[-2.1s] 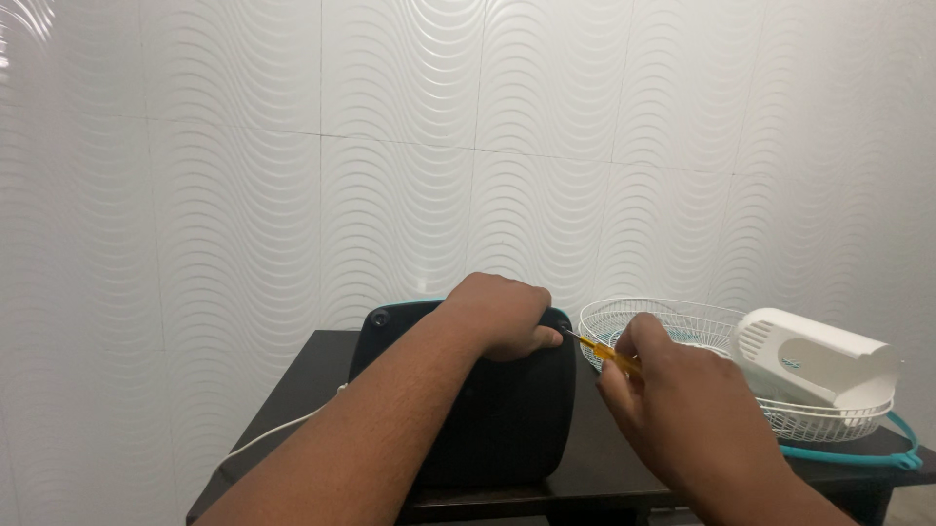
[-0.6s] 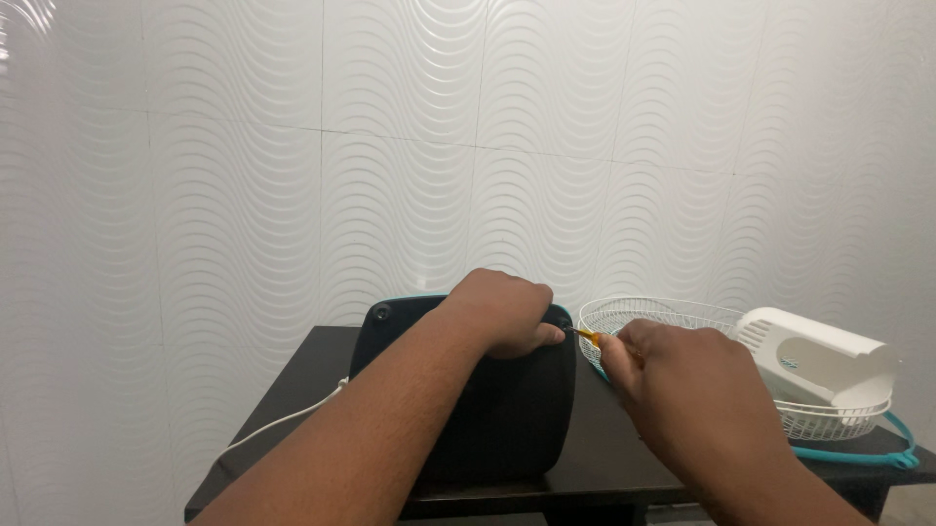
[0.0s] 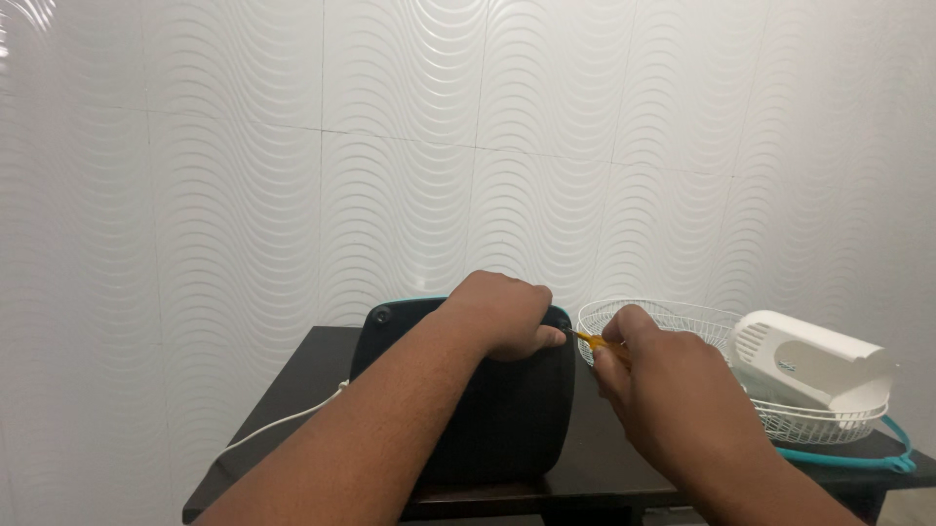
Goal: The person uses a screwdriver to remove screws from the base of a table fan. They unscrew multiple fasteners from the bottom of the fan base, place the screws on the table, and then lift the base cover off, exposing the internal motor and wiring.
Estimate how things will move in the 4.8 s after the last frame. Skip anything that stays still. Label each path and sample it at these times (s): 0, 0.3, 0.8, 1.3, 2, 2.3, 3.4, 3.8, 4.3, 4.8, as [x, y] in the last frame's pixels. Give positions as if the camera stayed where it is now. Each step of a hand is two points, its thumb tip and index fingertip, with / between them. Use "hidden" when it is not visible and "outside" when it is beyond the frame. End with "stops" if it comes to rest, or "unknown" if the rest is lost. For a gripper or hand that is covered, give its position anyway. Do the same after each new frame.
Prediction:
right hand: [596, 353]/[619, 360] [602, 330]/[626, 352] [616, 355]/[630, 360] [598, 363]/[620, 352] [599, 350]/[594, 330] [604, 355]/[597, 336] [592, 358]/[615, 352] [594, 327]/[614, 359] [595, 355]/[612, 339] [591, 338]/[607, 353]

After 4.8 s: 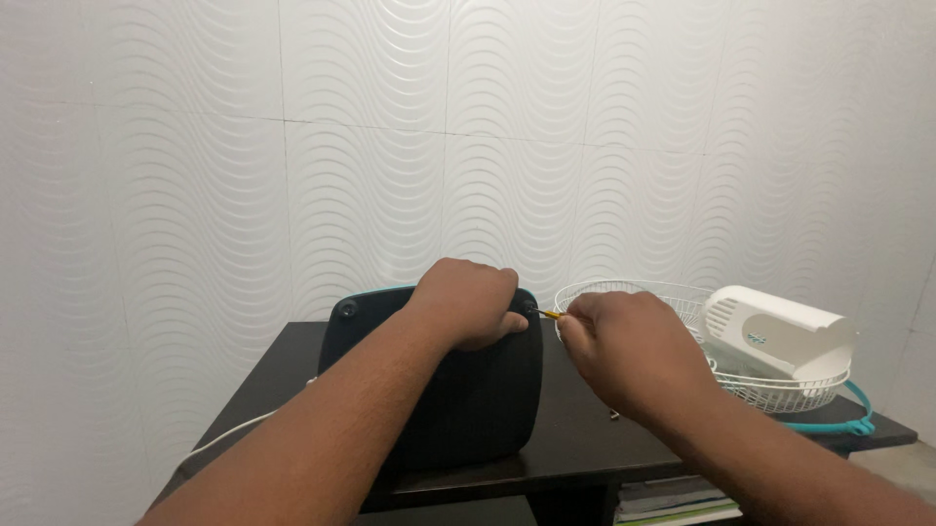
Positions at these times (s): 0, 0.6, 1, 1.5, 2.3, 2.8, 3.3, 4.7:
yellow-handled screwdriver: [553, 316] [548, 316] [554, 310] [556, 311] [550, 304] [546, 304] [548, 304] [575, 399]
teal table fan body with black base: [431, 377] [431, 377] [432, 371] [430, 371] [428, 369] [431, 366] [430, 369] [446, 354]
left hand: [520, 329]/[492, 304] [518, 330]/[490, 302] [517, 335]/[492, 291] [515, 338]/[489, 296] [512, 335]/[482, 291] [514, 333]/[487, 292] [514, 332]/[486, 292] [299, 429]/[320, 427]
right hand: [559, 320]/[576, 334] [555, 336]/[571, 331] [559, 318]/[544, 325] [560, 324]/[566, 309] [555, 302]/[547, 319] [548, 317]/[563, 322] [551, 300]/[548, 321] [573, 397]/[585, 434]

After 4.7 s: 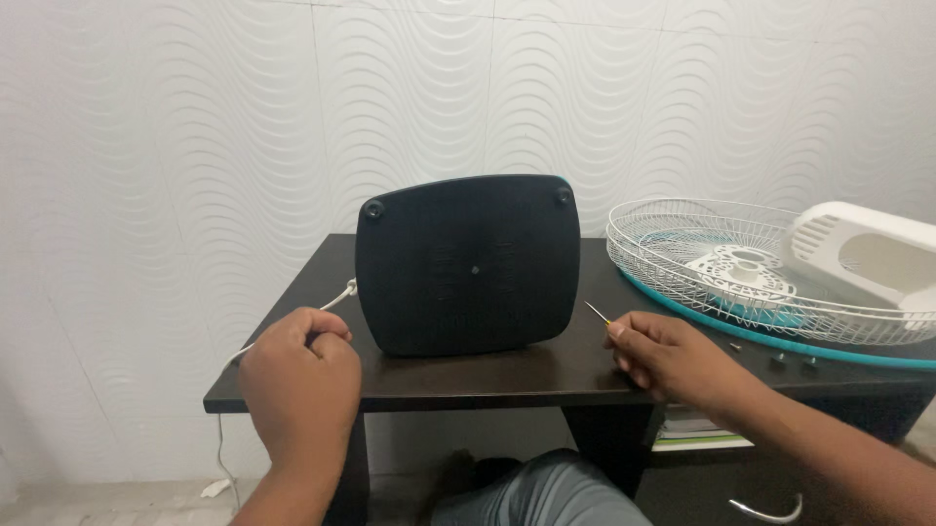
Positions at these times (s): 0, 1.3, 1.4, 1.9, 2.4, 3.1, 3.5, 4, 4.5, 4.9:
yellow-handled screwdriver: [610, 324] [838, 354] [813, 349] [792, 348] [753, 357] [709, 337] [715, 337] [665, 338] [685, 350] [639, 317]
small black rubber foot: [778, 361] [778, 361] [778, 361] [745, 359] [711, 357] [676, 344] [677, 350] [617, 350] [582, 348] [574, 341]
small metal screw: hidden hidden hidden hidden [699, 372] [653, 368] [653, 368] [652, 372] [652, 375] [611, 349]
left hand: [321, 334]/[342, 334] [409, 318]/[383, 298] [406, 322]/[375, 301] [414, 319]/[386, 299] [409, 319]/[380, 306] [408, 322]/[382, 304] [404, 324]/[369, 324] [610, 362]/[619, 346] [585, 360]/[580, 340] [578, 352]/[574, 332]
right hand: [608, 322]/[618, 361] [811, 374]/[829, 362] [798, 371]/[813, 356] [784, 368]/[796, 363] [723, 366]/[727, 374] [688, 345]/[690, 356] [688, 334]/[673, 365] [634, 335]/[628, 366] [658, 370]/[670, 379] [610, 333]/[618, 352]

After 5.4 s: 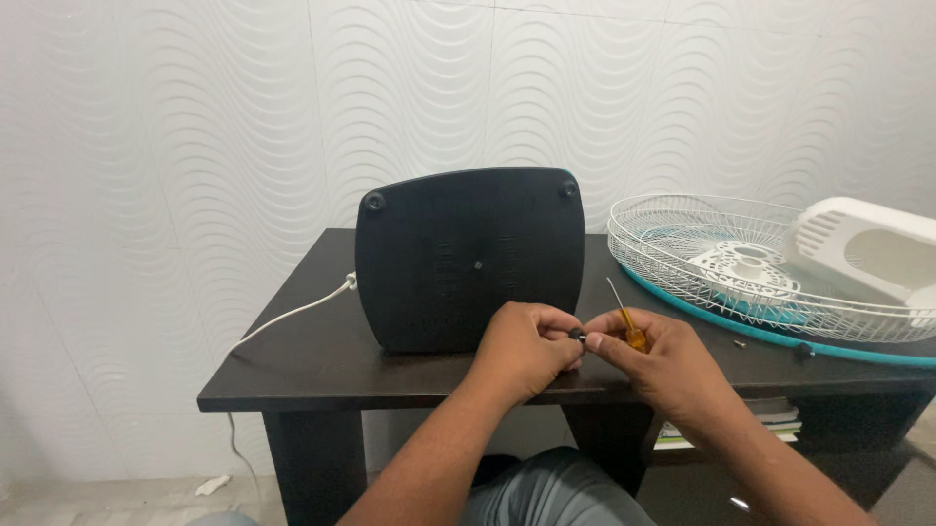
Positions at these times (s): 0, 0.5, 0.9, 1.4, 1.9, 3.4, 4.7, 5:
yellow-handled screwdriver: [627, 320] [626, 321] [627, 319] [616, 312] [616, 333] [524, 325] [540, 361] [540, 361]
teal table fan body with black base: [472, 263] [472, 263] [472, 263] [471, 260] [524, 261] [535, 261] stops
small black rubber foot: [576, 335] [581, 337] [593, 337] [595, 335] [582, 341] [480, 345] [484, 341] [488, 341]
left hand: [581, 343]/[582, 332] [572, 345]/[580, 329] [550, 314]/[558, 308] [412, 304]/[380, 305] [483, 288]/[463, 293] [496, 289]/[473, 308] [484, 328]/[481, 310] [485, 328]/[479, 312]
right hand: [585, 333]/[587, 346] [583, 337]/[582, 341] [591, 333]/[594, 346] [596, 329]/[592, 350] [582, 344]/[582, 354] [487, 347]/[500, 357] [543, 376]/[543, 356] [545, 377]/[544, 359]

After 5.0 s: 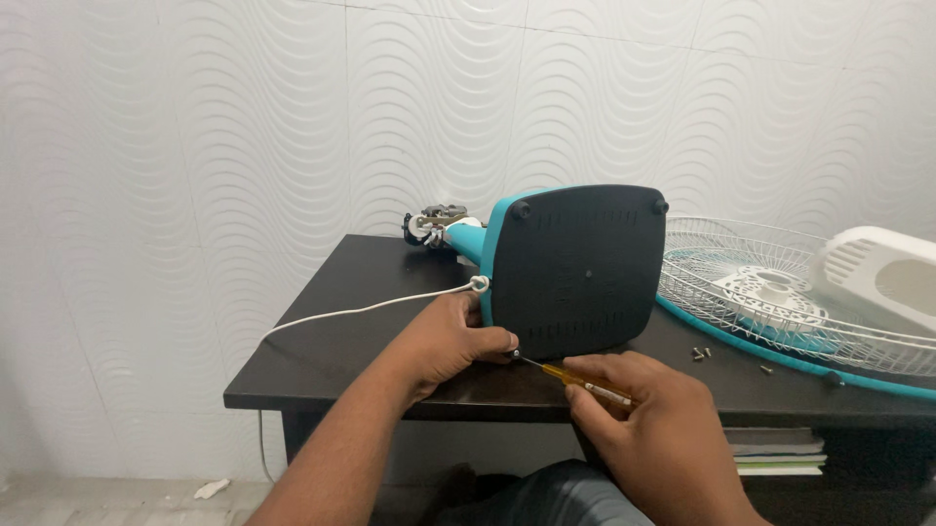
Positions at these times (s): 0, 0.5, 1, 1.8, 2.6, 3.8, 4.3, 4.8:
yellow-handled screwdriver: [566, 377] [565, 378] [565, 379] [559, 378] [560, 372] [555, 374] [554, 373] [547, 381]
left hand: [512, 341]/[503, 325] [511, 342]/[506, 322] [512, 341]/[505, 323] [510, 343]/[504, 325] [513, 333]/[509, 324] [513, 322]/[506, 324] stops
right hand: [572, 393]/[569, 375] [571, 391]/[566, 370] [571, 390]/[587, 377] [573, 385]/[587, 394] [579, 378]/[594, 393] [574, 382]/[585, 401] [564, 394]/[581, 383] [559, 384]/[564, 421]

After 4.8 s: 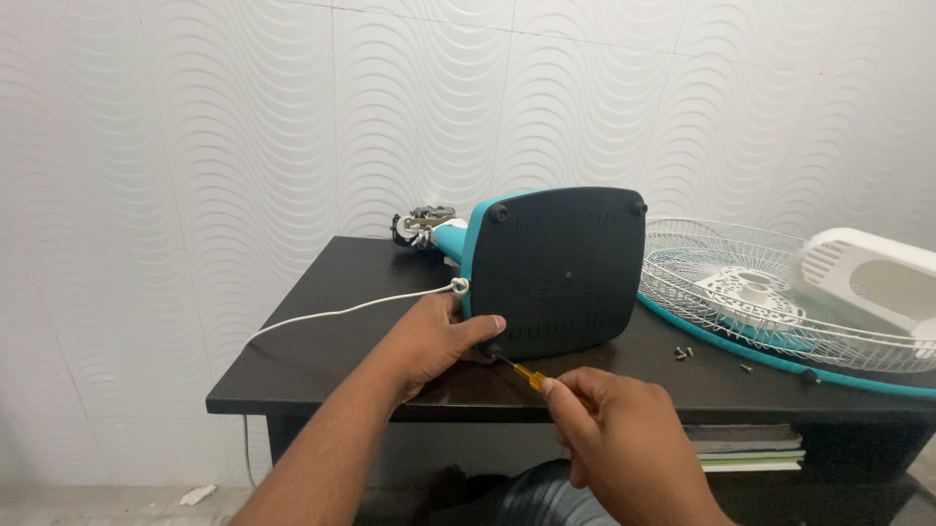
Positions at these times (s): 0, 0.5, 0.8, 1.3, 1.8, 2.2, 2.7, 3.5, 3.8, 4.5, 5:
yellow-handled screwdriver: [535, 380] [535, 372] [535, 367] [517, 374] [517, 369] [512, 366] [517, 364] [510, 370] [510, 370] [509, 368] [503, 366]
right hand: [547, 383]/[552, 419] [540, 384]/[553, 386] [541, 362]/[544, 399] [526, 400]/[530, 374] [534, 368]/[529, 379] [520, 385]/[519, 380] [525, 378]/[533, 371] [522, 371]/[518, 383] [523, 391]/[523, 378] [527, 369]/[514, 370] [510, 388]/[517, 376]

